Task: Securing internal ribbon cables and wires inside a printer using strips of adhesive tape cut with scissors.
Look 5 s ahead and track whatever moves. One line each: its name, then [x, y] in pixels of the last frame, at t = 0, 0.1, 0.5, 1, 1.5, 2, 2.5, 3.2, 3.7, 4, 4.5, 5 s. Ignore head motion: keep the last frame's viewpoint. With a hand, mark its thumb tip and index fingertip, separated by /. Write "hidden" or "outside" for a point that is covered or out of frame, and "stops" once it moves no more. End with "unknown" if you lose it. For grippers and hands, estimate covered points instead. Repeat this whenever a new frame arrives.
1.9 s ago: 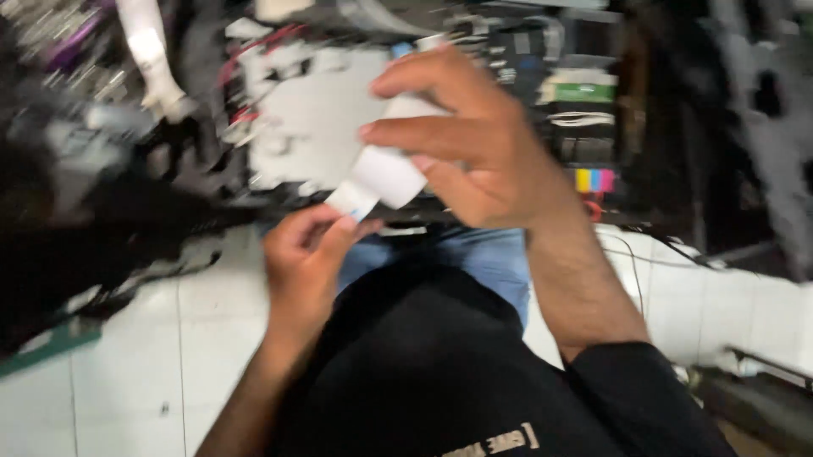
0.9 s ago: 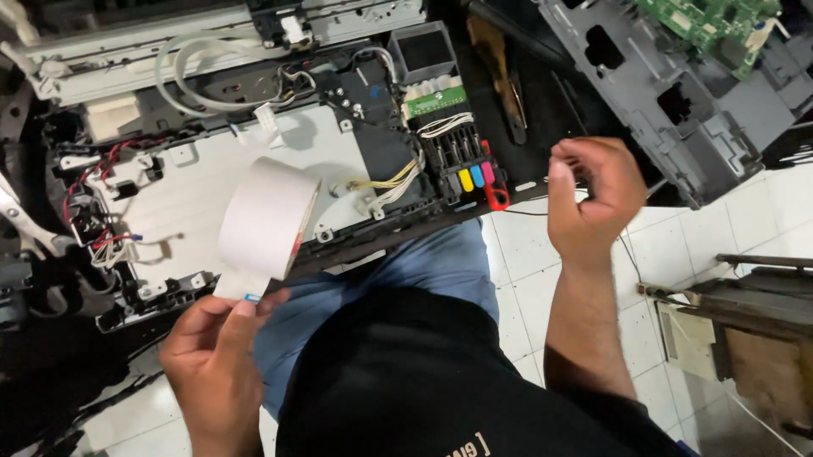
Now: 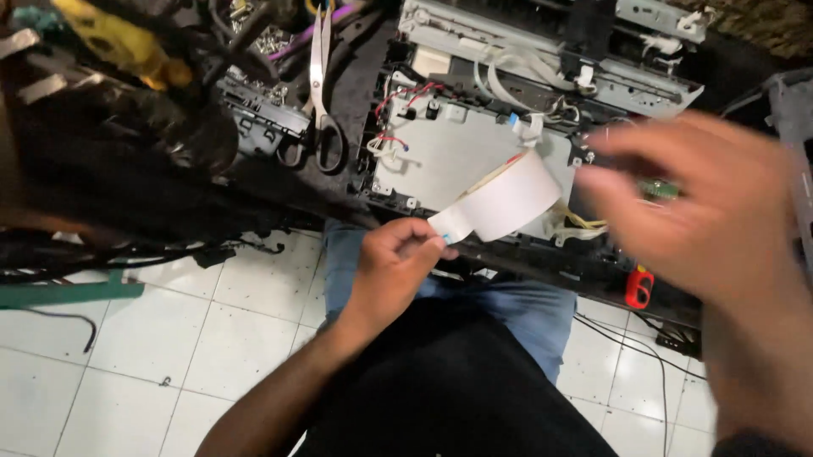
large black-handled scissors: [318, 89] [318, 89] [318, 89] [318, 110] [321, 98] [445, 56] [555, 351] [541, 337] [523, 319] [523, 332] [500, 295] [486, 291]
right hand: [583, 158]/[592, 148] [479, 141]/[479, 115] [341, 103]/[316, 103] [320, 129]/[325, 126] [322, 95]/[336, 90] [560, 56]/[471, 17] [606, 382]/[573, 362] [572, 378]/[555, 330] [544, 358]/[528, 320] [577, 403]/[508, 336] [540, 348]/[486, 309] [513, 343]/[478, 306]

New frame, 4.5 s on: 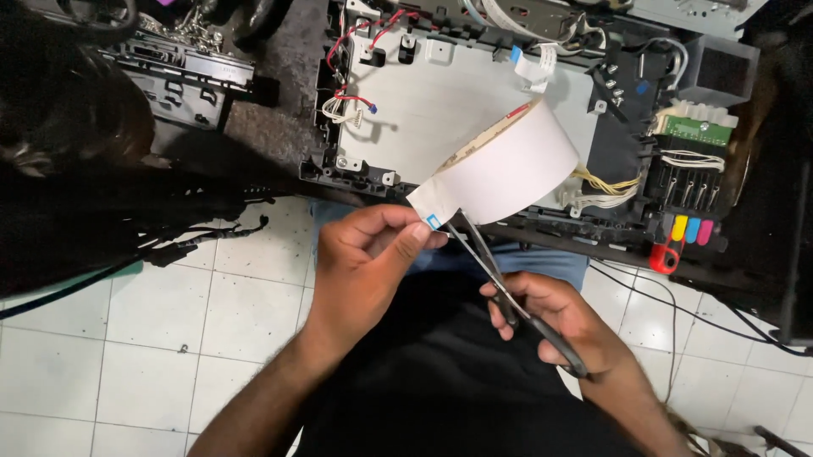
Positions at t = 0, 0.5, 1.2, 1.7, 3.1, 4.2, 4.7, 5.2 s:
large black-handled scissors: [498, 282] [483, 276] [461, 256] [455, 248] [451, 245] stops
left hand: [427, 227]/[427, 228] [426, 229]/[426, 236] [422, 226]/[421, 236] [423, 227]/[420, 242] stops
right hand: [547, 350]/[484, 293] [515, 340]/[474, 289] [497, 325]/[459, 276] [493, 315]/[451, 271] [481, 316]/[448, 268] [479, 317]/[444, 273] [477, 319]/[447, 273] [473, 320]/[447, 272]

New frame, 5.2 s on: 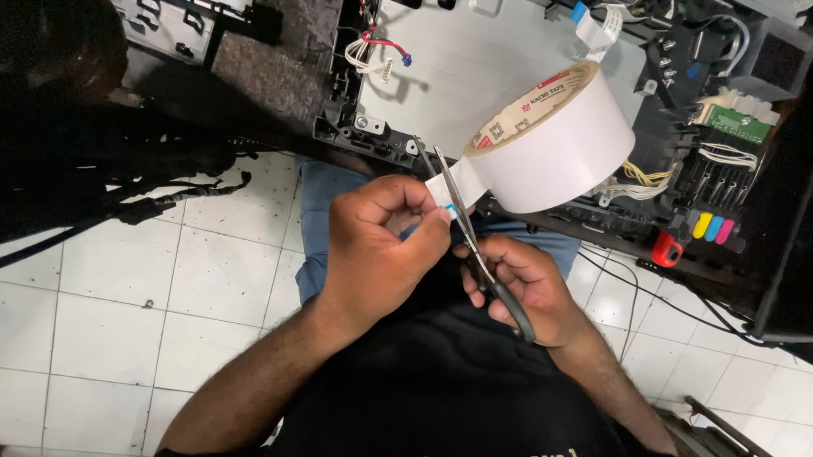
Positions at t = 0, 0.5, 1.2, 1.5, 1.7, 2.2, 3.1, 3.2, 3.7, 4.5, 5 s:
roll of white adhesive tape: [550, 137] [548, 137] [549, 139] [545, 137] [543, 138] [541, 138] [527, 145] [510, 137] [511, 139] [501, 111] [498, 112]
large black-handled scissors: [466, 231] [465, 231] [469, 234] [478, 248] [489, 254] [526, 281] [655, 198] [585, 152] [575, 187] [691, 298] [559, 337]
small blue and white tab: [451, 211] [449, 211] [453, 215] [462, 225] [459, 230] [465, 233] [470, 247] [480, 247] [485, 241] [537, 224] [542, 223]
left hand: [447, 207]/[438, 224] [444, 207]/[435, 226] [447, 211]/[438, 228] [458, 223]/[454, 248] [452, 228]/[451, 257] [457, 235]/[455, 236] [463, 247]/[473, 226] [459, 252]/[472, 228] [467, 236]/[467, 232] [518, 231]/[520, 237] [524, 231]/[525, 238]
right hand: [492, 310]/[460, 255] [490, 310]/[461, 254] [497, 319]/[461, 255] [517, 327]/[458, 253] [545, 338]/[455, 248] [587, 365]/[513, 275] [537, 237]/[614, 183] [508, 202]/[589, 160] [509, 215]/[572, 175] [623, 377]/[619, 289] [556, 403]/[540, 350]

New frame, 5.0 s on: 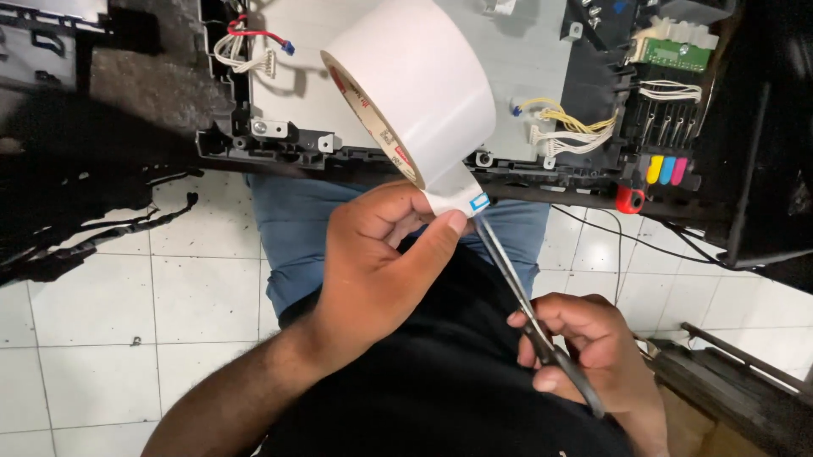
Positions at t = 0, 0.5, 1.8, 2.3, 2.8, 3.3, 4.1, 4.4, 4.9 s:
roll of white adhesive tape: [408, 89] [417, 95] [420, 98] [421, 97] [421, 95] [419, 93] [421, 95] [428, 104] [431, 97]
large black-handled scissors: [528, 311] [530, 308] [528, 303] [529, 303] [528, 302] [529, 304] [601, 178] [573, 159] [601, 158]
small blue and white tab: [479, 202] [479, 205] [484, 201] [485, 203] [484, 202] [485, 204] [484, 212] [481, 212] [496, 219]
left hand: [461, 214]/[465, 221] [462, 215]/[458, 229] [466, 213]/[457, 231] [465, 212]/[459, 230] [466, 212]/[458, 231] [466, 211]/[460, 228] [466, 224]/[473, 222] [469, 224]/[476, 214] [473, 231]/[476, 207]
right hand: [532, 381]/[513, 326] [533, 376]/[512, 318] [518, 361]/[510, 317] [515, 359]/[511, 318] [514, 357]/[512, 317] [514, 382]/[511, 305] [494, 237]/[545, 192] [486, 218]/[531, 174] [502, 216]/[543, 181]

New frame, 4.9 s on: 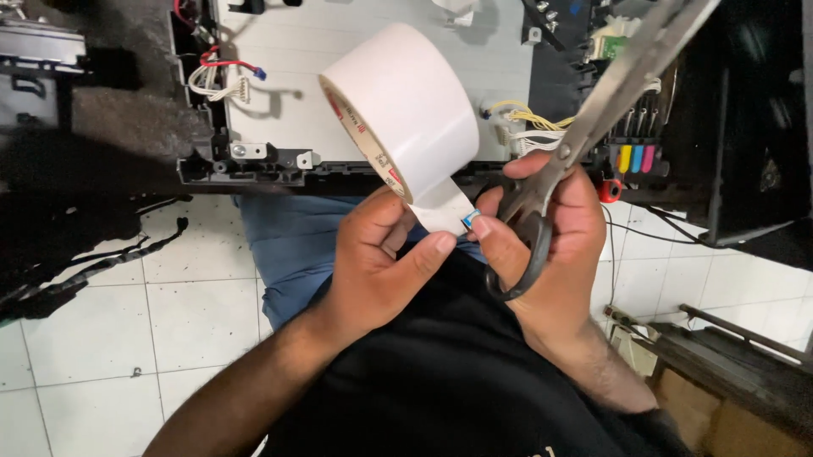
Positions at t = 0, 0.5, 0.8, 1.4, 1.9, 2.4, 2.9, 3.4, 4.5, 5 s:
roll of white adhesive tape: [399, 109] [400, 104] [400, 101] [405, 92] [453, 139] [455, 153] [450, 146] [423, 135] [340, 77] [353, 82]
large black-handled scissors: [563, 155] [609, 168] [608, 171] [622, 176] [618, 174] [615, 190] [622, 202] [630, 199] [672, 176] [641, 187]
small blue and white tab: [471, 220] [491, 213] [489, 218] [492, 227] [499, 230] [500, 237] [509, 241] [511, 237] [549, 233] [545, 238]
left hand: [449, 233]/[452, 210] [466, 221]/[466, 216] [463, 220]/[468, 215] [406, 257]/[363, 195] [401, 268]/[402, 190] [448, 191]/[429, 215] [427, 189]/[439, 190] [442, 187]/[420, 173] [393, 136]/[393, 123] [472, 217]/[466, 224]
right hand: [476, 216]/[512, 180] [500, 209]/[542, 178] [498, 217]/[540, 180] [502, 229]/[545, 182] [508, 233]/[545, 184] [508, 241]/[545, 192] [515, 244]/[555, 196] [519, 241]/[561, 192] [557, 230]/[597, 183] [550, 243]/[582, 191]

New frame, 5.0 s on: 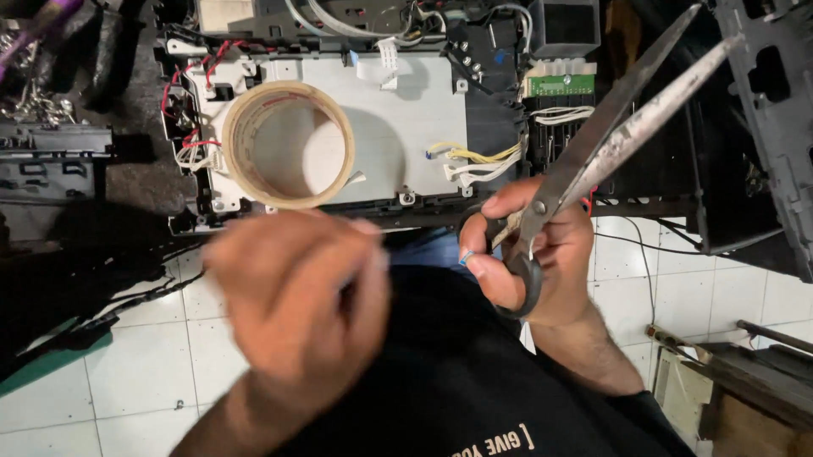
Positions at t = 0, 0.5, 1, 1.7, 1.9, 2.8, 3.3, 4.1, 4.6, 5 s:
large black-handled scissors: [540, 207] [478, 254] [565, 219] [527, 215] [525, 205] [586, 192] [586, 189] [539, 257] [524, 265] [522, 260]
small blue and white tab: [465, 256] [463, 285] [501, 286] [488, 270] [483, 273] [476, 230] [481, 239] [511, 228] stops
left hand: [373, 243]/[367, 249] [465, 289]/[460, 284] [435, 246]/[431, 258] [482, 272]/[474, 275] [474, 262]/[471, 273] [466, 231]/[466, 229] [478, 243]/[479, 229] [497, 227]/[495, 248] [503, 236]/[501, 262] [505, 235]/[500, 268]
right hand: [469, 261]/[494, 213] [457, 290]/[470, 254] [504, 291]/[522, 228] [487, 281]/[496, 221] [483, 289]/[490, 218] [480, 240]/[527, 194] [486, 244]/[527, 197] [561, 363]/[500, 268] [546, 362]/[493, 261] [543, 363]/[492, 263]

